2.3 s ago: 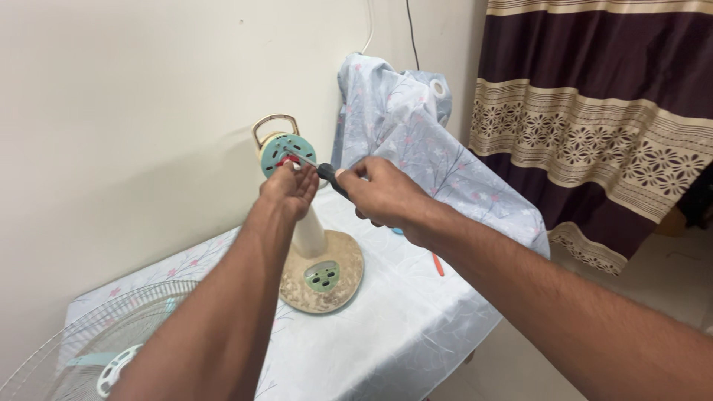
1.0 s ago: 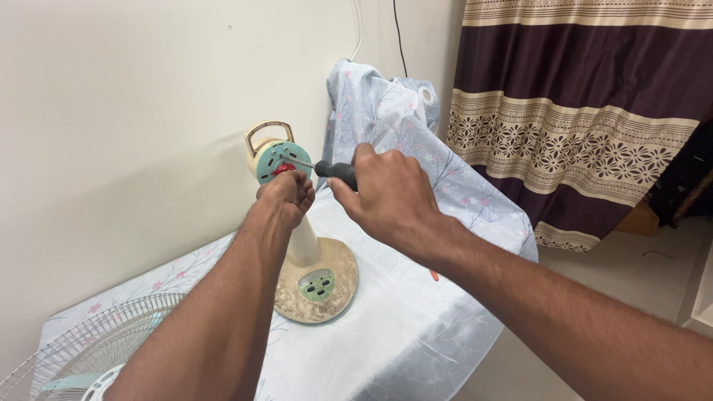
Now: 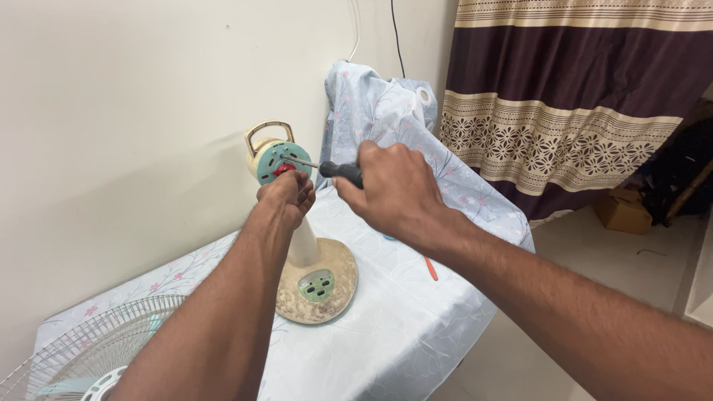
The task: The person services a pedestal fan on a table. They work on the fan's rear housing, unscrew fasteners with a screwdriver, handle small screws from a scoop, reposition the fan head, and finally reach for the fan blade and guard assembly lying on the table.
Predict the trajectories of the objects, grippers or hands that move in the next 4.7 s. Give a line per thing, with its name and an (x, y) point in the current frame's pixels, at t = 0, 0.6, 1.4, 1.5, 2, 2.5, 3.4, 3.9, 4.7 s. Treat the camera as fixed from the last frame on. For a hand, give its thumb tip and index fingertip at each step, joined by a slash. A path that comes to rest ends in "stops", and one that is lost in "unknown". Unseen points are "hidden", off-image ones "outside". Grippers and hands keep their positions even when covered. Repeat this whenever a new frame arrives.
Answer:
beige fan body with teal plate: (301, 228) (299, 230) (297, 227) (294, 220) (295, 215) (291, 213) stops
left hand: (301, 173)/(302, 177) (301, 172)/(304, 176) (290, 172)/(295, 184) (276, 175)/(268, 186) (277, 163)/(247, 135) (277, 161)/(259, 139) (277, 169)/(256, 137) (277, 169)/(261, 138) (276, 170)/(267, 141)
right hand: (340, 182)/(370, 184) (339, 181)/(364, 190) (340, 178)/(352, 200) (338, 190)/(359, 192) (345, 183)/(353, 174) (346, 163)/(345, 181) (338, 171)/(342, 170) (339, 187)/(344, 160) (337, 175)/(346, 174)

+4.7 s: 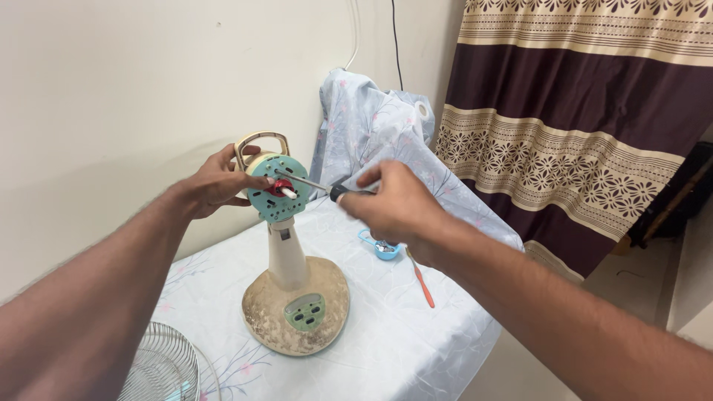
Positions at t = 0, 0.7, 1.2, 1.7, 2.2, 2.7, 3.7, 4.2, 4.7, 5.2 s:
black-handled screwdriver: (335, 193) (333, 194) (333, 193) (333, 197) (336, 198) (333, 193) (346, 202) (343, 205) (333, 208) (334, 230)
left hand: (269, 188)/(259, 154) (268, 188)/(258, 153) (268, 187)/(259, 154) (268, 188)/(259, 154) (268, 187)/(258, 155) (267, 190)/(257, 155) (258, 184)/(210, 160) (286, 181)/(270, 182) (316, 191)/(323, 201) (315, 218)/(322, 224)
right hand: (345, 201)/(353, 199) (342, 194)/(344, 209) (349, 210)/(349, 191) (350, 192)/(342, 208) (350, 214)/(352, 194) (339, 197)/(341, 212) (360, 210)/(364, 208) (361, 222)/(365, 209) (356, 224)/(359, 212) (366, 247)/(367, 231)

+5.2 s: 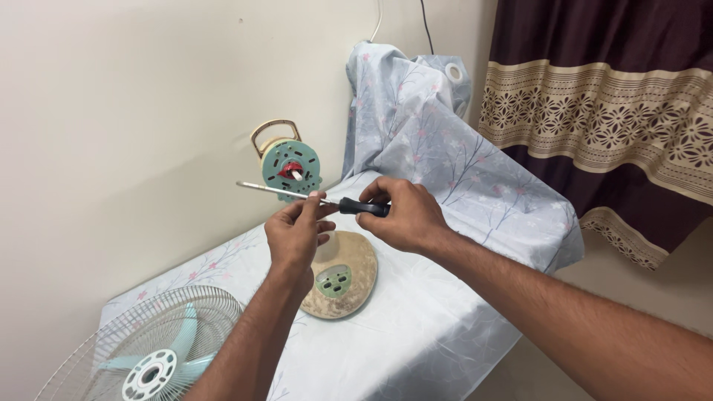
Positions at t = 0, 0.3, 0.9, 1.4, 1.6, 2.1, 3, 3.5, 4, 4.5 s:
black-handled screwdriver: (335, 204) (349, 224) (360, 268) (351, 290) (352, 302) (358, 314) (365, 324) (366, 324) (364, 319) (365, 312)
left hand: (316, 194)/(327, 198) (326, 219)/(338, 227) (334, 275)/(346, 283) (322, 308)/(327, 315) (326, 322)/(324, 331) (330, 335)/(334, 344) (332, 348)/(337, 360) (333, 347)/(339, 361) (332, 343)/(336, 357) (329, 337)/(332, 352)
right hand: (364, 219)/(368, 203) (380, 235)/(376, 220) (389, 269)/(380, 254) (386, 290)/(379, 277) (386, 302)/(380, 291) (395, 312)/(385, 304) (410, 329)/(390, 311) (411, 321)/(391, 314) (411, 317)/(394, 310) (409, 310)/(394, 304)

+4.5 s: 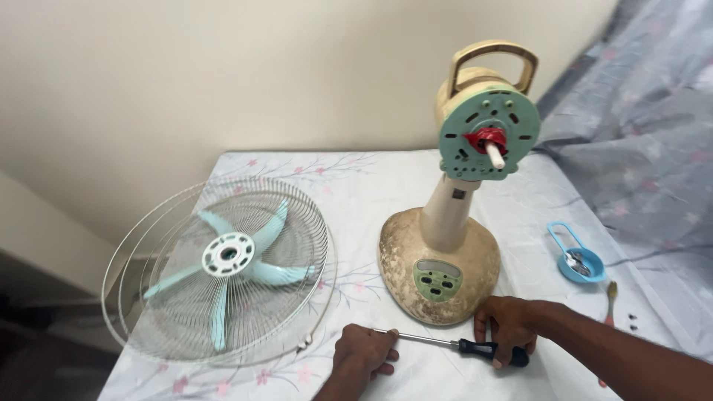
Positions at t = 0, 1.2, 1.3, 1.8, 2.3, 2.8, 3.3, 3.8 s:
black-handled screwdriver: (450, 343) (447, 329) stops
left hand: (393, 332)/(388, 348) (409, 339)/(385, 332) (410, 339)/(385, 331) (413, 341)/(384, 331) (410, 340)/(383, 331) (424, 235)/(409, 224) (437, 171)/(432, 162) (433, 166)/(431, 159)
right hand: (500, 367)/(483, 340) (493, 349)/(491, 327) (494, 348)/(492, 327) (494, 348)/(492, 327) (493, 351)/(491, 327) (490, 234)/(492, 222) (507, 176)/(501, 168) (506, 178)/(495, 174)

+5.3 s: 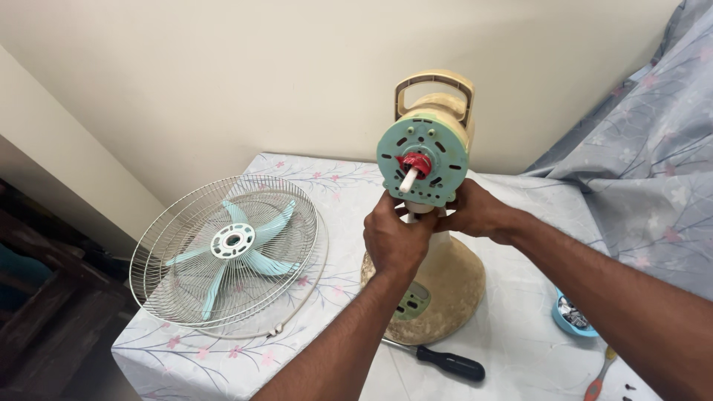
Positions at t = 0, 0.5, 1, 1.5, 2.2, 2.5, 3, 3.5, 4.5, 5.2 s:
beige fan body with teal plate: (426, 214) (431, 210) (435, 191) (428, 198) (429, 212) stops
small black screw: (629, 387) (629, 387) (629, 387) (629, 387) (629, 387) (629, 387) (629, 387) (629, 387) (629, 387) (603, 350)
left hand: (441, 210)/(413, 195) (435, 202)/(416, 187) (424, 183)/(424, 170) (415, 187)/(426, 179) (418, 204)/(427, 195) (416, 201)/(425, 194) (416, 223)/(416, 198) (413, 241)/(416, 228) (618, 378)/(616, 369) outside/(629, 396)
right hand: (431, 232)/(421, 192) (425, 223)/(429, 186) (414, 201)/(457, 184) (411, 197)/(451, 189) (410, 213)/(452, 208) (413, 216)/(453, 209) (426, 225)/(454, 207) (423, 227)/(454, 208) (660, 391)/(664, 385) outside

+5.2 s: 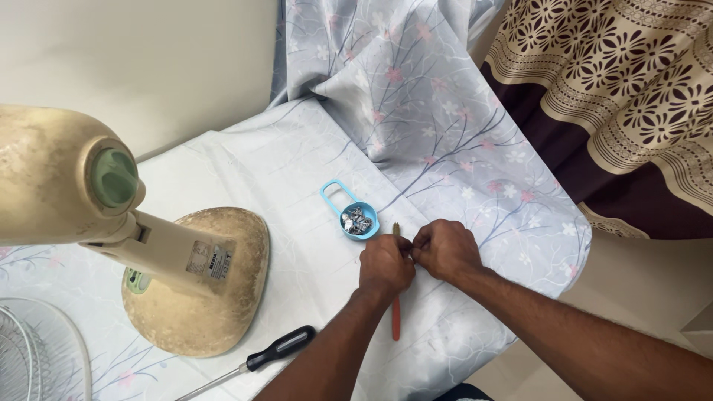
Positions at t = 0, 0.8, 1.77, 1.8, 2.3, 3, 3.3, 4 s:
beige fan body with teal plate: (128, 236) (128, 236) (128, 236) (128, 236) (102, 228) (101, 231) (105, 226) (125, 219)
small black screw: (375, 238) (329, 222) hidden hidden hidden hidden hidden hidden
left hand: (408, 258)/(410, 248) (329, 234)/(325, 230) (59, 282)/(60, 266) (44, 280)/(41, 262) outside outside outside outside
right hand: (417, 255)/(417, 249) (331, 226)/(336, 221) (89, 267)/(107, 259) (78, 263)/(98, 255) (4, 244)/(25, 233) outside (7, 247)/(1, 227) (47, 202)/(51, 207)

